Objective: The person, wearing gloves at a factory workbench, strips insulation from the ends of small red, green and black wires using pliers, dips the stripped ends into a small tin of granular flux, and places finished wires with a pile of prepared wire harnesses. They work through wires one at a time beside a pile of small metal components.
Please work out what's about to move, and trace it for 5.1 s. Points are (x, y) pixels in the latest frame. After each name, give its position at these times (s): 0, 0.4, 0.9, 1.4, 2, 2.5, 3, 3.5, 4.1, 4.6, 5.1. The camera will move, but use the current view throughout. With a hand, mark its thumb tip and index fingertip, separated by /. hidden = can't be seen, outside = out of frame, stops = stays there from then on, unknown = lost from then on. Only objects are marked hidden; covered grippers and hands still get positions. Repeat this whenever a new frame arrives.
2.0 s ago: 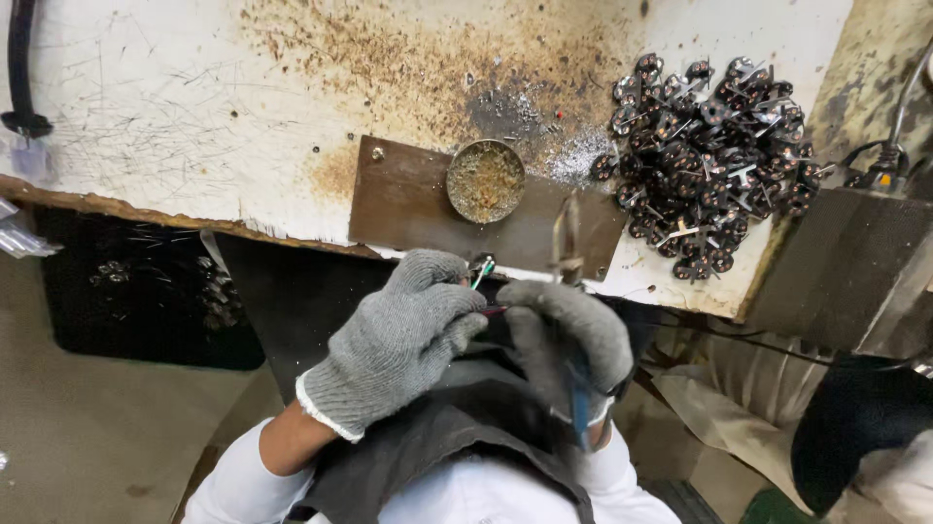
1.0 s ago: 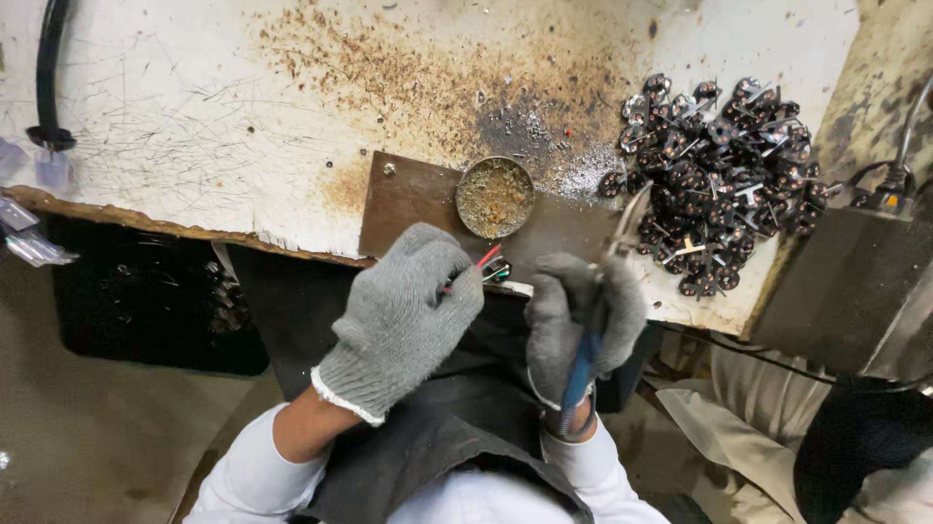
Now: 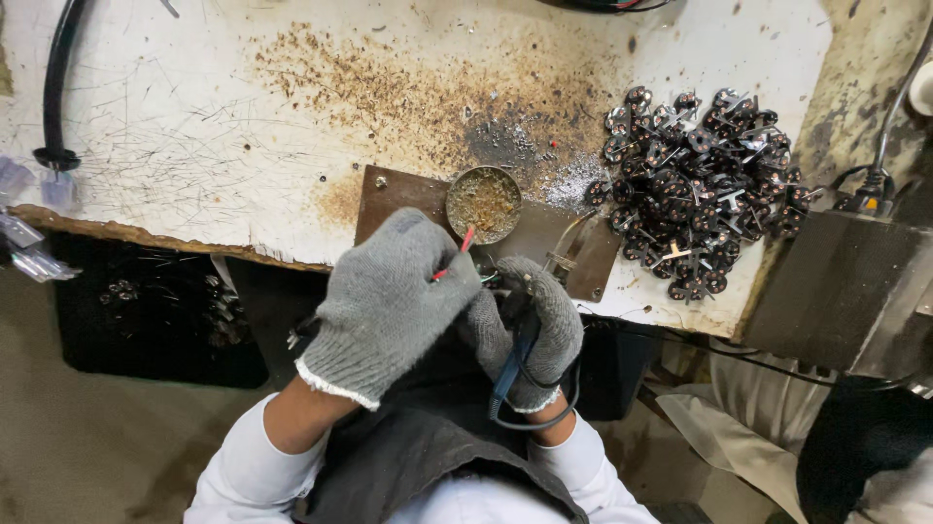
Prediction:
blue-handled soldering iron: (531, 323) (523, 323) (516, 322) (519, 323) (521, 330) (547, 334) (586, 357) (602, 346) (600, 358) (568, 365) (544, 369)
black cable with red and green wires: (445, 269) (457, 261) (467, 269) (463, 270) (462, 289) (456, 290) (459, 287) (469, 278) stops
left hand: (467, 264)/(449, 265) (456, 266)/(462, 271) (460, 285)/(463, 278) (459, 283)/(451, 277) (479, 299)/(454, 286) (479, 296)/(458, 285) (476, 287)/(456, 281) (474, 299)/(452, 296) (469, 295)/(457, 289) (474, 294)/(464, 280) (479, 293)/(460, 283)
right hand: (474, 293)/(508, 268) (477, 302)/(482, 275) (470, 294)/(490, 273) (471, 293)/(499, 275) (482, 297)/(500, 283) (518, 305)/(536, 274) (540, 338)/(548, 312) (534, 322)/(536, 313) (529, 339)/(534, 311) (521, 348)/(530, 319) (500, 362)/(518, 330)

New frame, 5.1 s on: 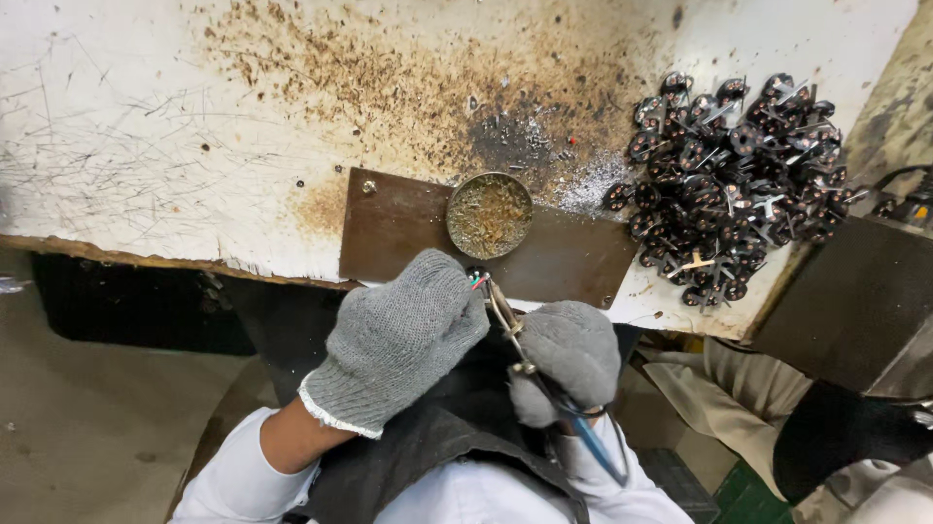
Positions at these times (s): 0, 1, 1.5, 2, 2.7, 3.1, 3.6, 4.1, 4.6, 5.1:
blue-handled soldering iron: (547, 386) (617, 354) (605, 342) (596, 233) (590, 363) (654, 314) (572, 334) (589, 339) (570, 334) (596, 335)
black cable with red and green wires: (472, 287) (461, 283) (447, 248) (433, 254) (412, 263) (416, 259) (415, 273) (395, 266) (451, 61) outside
left hand: (480, 307)/(459, 296) (479, 302)/(457, 300) (478, 272)/(451, 272) (473, 235)/(449, 231) (451, 290)/(427, 288) (443, 285)/(414, 288) (448, 287)/(416, 290) (424, 294)/(397, 275) unknown
right hand: (500, 376)/(520, 341) (614, 293)/(650, 265) (605, 278)/(642, 230) (544, 240)/(580, 211) (577, 282)/(599, 264) (650, 248)/(679, 234) (561, 271)/(579, 250) (560, 288)/(566, 266) (553, 287)/(575, 261) (582, 295)/(608, 275)

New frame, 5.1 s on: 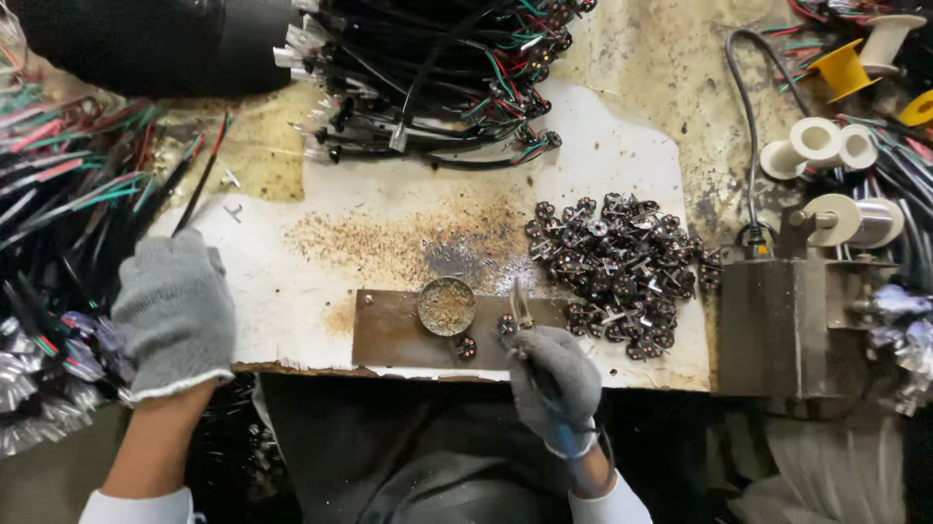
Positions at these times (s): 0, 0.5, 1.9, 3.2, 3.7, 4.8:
blue-handled soldering iron: (544, 381) (567, 387) (547, 420) (551, 427) (551, 410) (494, 388)
black cable with red and green wires: (189, 211) (180, 237) (458, 407) (460, 442) (454, 446) (407, 353)
left hand: (222, 252)/(199, 261) (194, 254)/(181, 255) (461, 421)/(466, 426) (470, 423)/(475, 424) (486, 451)/(478, 429) (424, 357)/(419, 355)
right hand: (525, 352)/(536, 331) (530, 351)/(545, 330) (493, 423)/(523, 377) (494, 434)/(533, 385) (495, 430)/(536, 366) (465, 370)/(471, 347)

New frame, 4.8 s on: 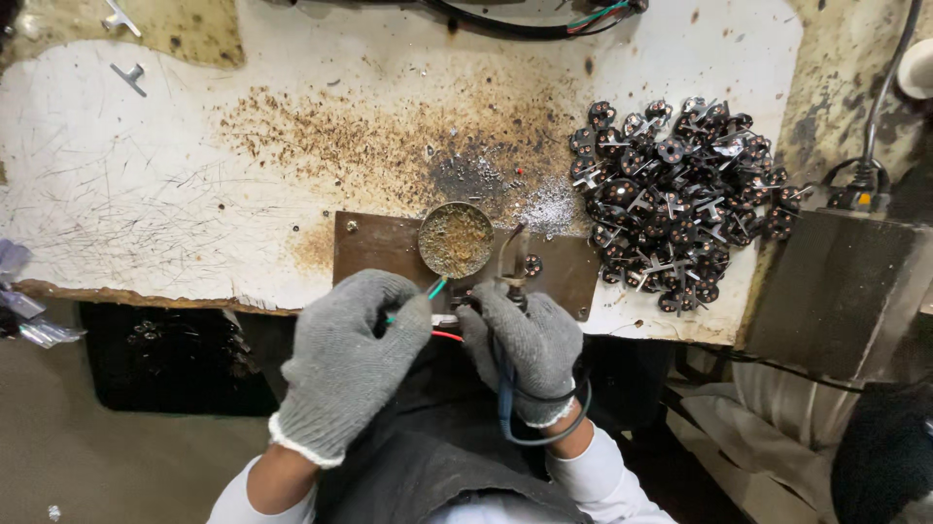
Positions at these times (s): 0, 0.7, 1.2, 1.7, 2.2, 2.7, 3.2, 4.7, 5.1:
blue-handled soldering iron: (506, 338) (574, 383) (574, 374) (527, 392) (565, 386) (545, 388) (552, 385) (626, 352) (527, 396)
black cable with red and green wires: (408, 313) (423, 337) (428, 334) (427, 336) (429, 337) (430, 334) (430, 333) (430, 330) (459, 357)
small round black contact plate: (464, 297) (454, 297) (456, 297) (456, 296) (454, 296) (455, 293) (456, 295) (458, 295) (468, 329)
left hand: (425, 301)/(418, 296) (452, 324)/(439, 313) (454, 324)/(440, 311) (456, 323)/(440, 312) (456, 325)/(438, 312) (456, 319)/(442, 303) (459, 325)/(444, 306) (456, 320)/(438, 312) (461, 381)/(455, 353)
right hand: (472, 311)/(482, 287) (524, 372)/(532, 339) (527, 360)/(536, 333) (491, 387)/(500, 355) (528, 370)/(533, 340) (512, 377)/(518, 340) (513, 385)/(517, 346) (584, 323)/(597, 299) (486, 372)/(479, 362)

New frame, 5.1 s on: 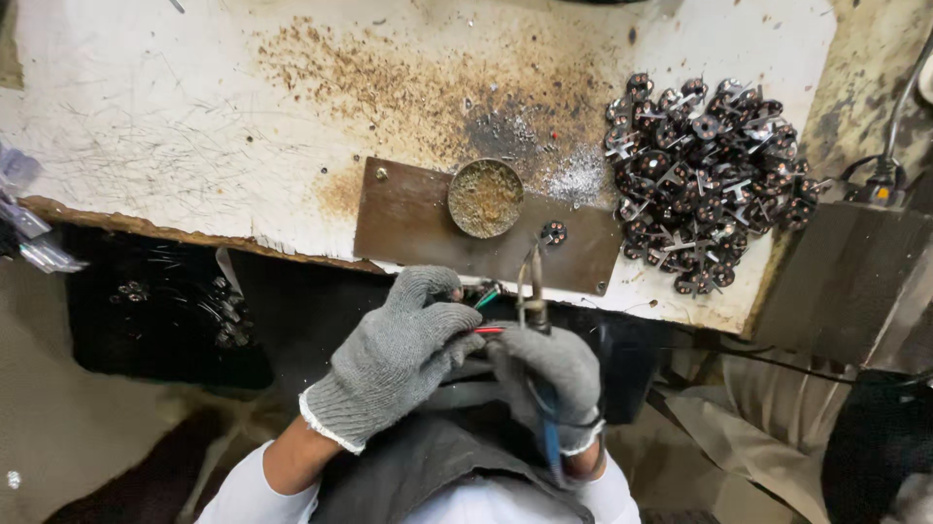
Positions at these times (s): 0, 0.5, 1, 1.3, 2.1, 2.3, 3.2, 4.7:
blue-handled soldering iron: (541, 364) (582, 333) (593, 311) (577, 292) (522, 314) (525, 320) (523, 320) (605, 351)
black cable with red and green wires: (475, 319) (496, 324) (455, 267) (431, 243) (449, 277) (444, 270) (452, 284) (453, 288)
small round black contact plate: (487, 291) (504, 299) (487, 259) (491, 266) (499, 281) (497, 279) (488, 271) (477, 268)
left hand: (476, 342)/(474, 312) (499, 352)/(493, 319) (478, 256)/(464, 259) (469, 234)/(447, 241) (478, 250)/(463, 251) (466, 256)/(455, 259) (474, 277)/(459, 274) (480, 288)/(454, 281)
right hand: (498, 339)/(496, 326) (518, 335)/(567, 291) (547, 273)/(597, 245) (537, 261)/(569, 248) (473, 288)/(506, 282) (472, 296)/(510, 292) (485, 287)/(501, 282) (559, 309)/(579, 293)

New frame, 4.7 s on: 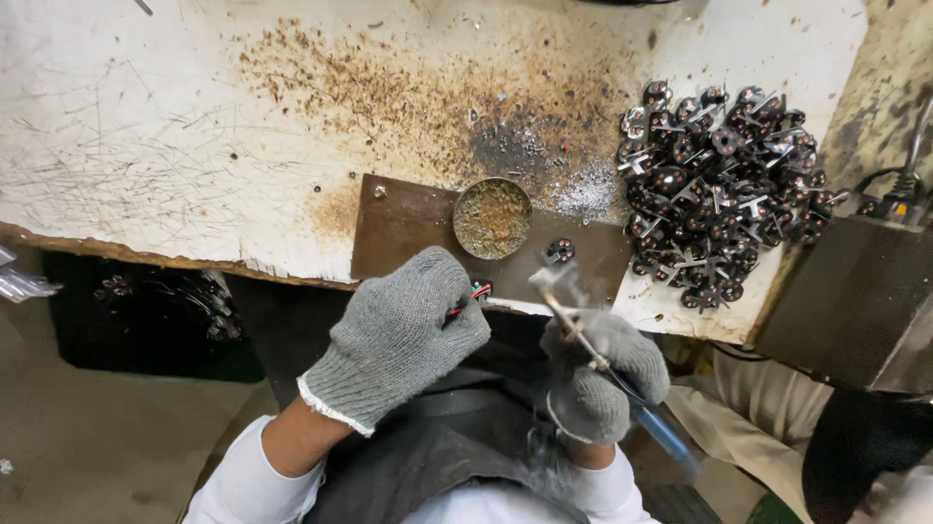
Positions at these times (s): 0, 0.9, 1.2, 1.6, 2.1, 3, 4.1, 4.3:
blue-handled soldering iron: (612, 376) (596, 376) (596, 374) (593, 376) (571, 384) (678, 396) (586, 324) (640, 327)
small round black contact plate: (560, 250) (560, 250) (560, 250) (560, 250) (560, 250) (560, 250) (546, 267) (539, 262)
right hand: (566, 332)/(585, 311) (546, 360)/(546, 326) (550, 367)/(551, 328) (550, 362)/(563, 325) (531, 369)/(541, 330) (616, 342)/(635, 334) (538, 288)/(589, 270) (594, 270)/(658, 254)

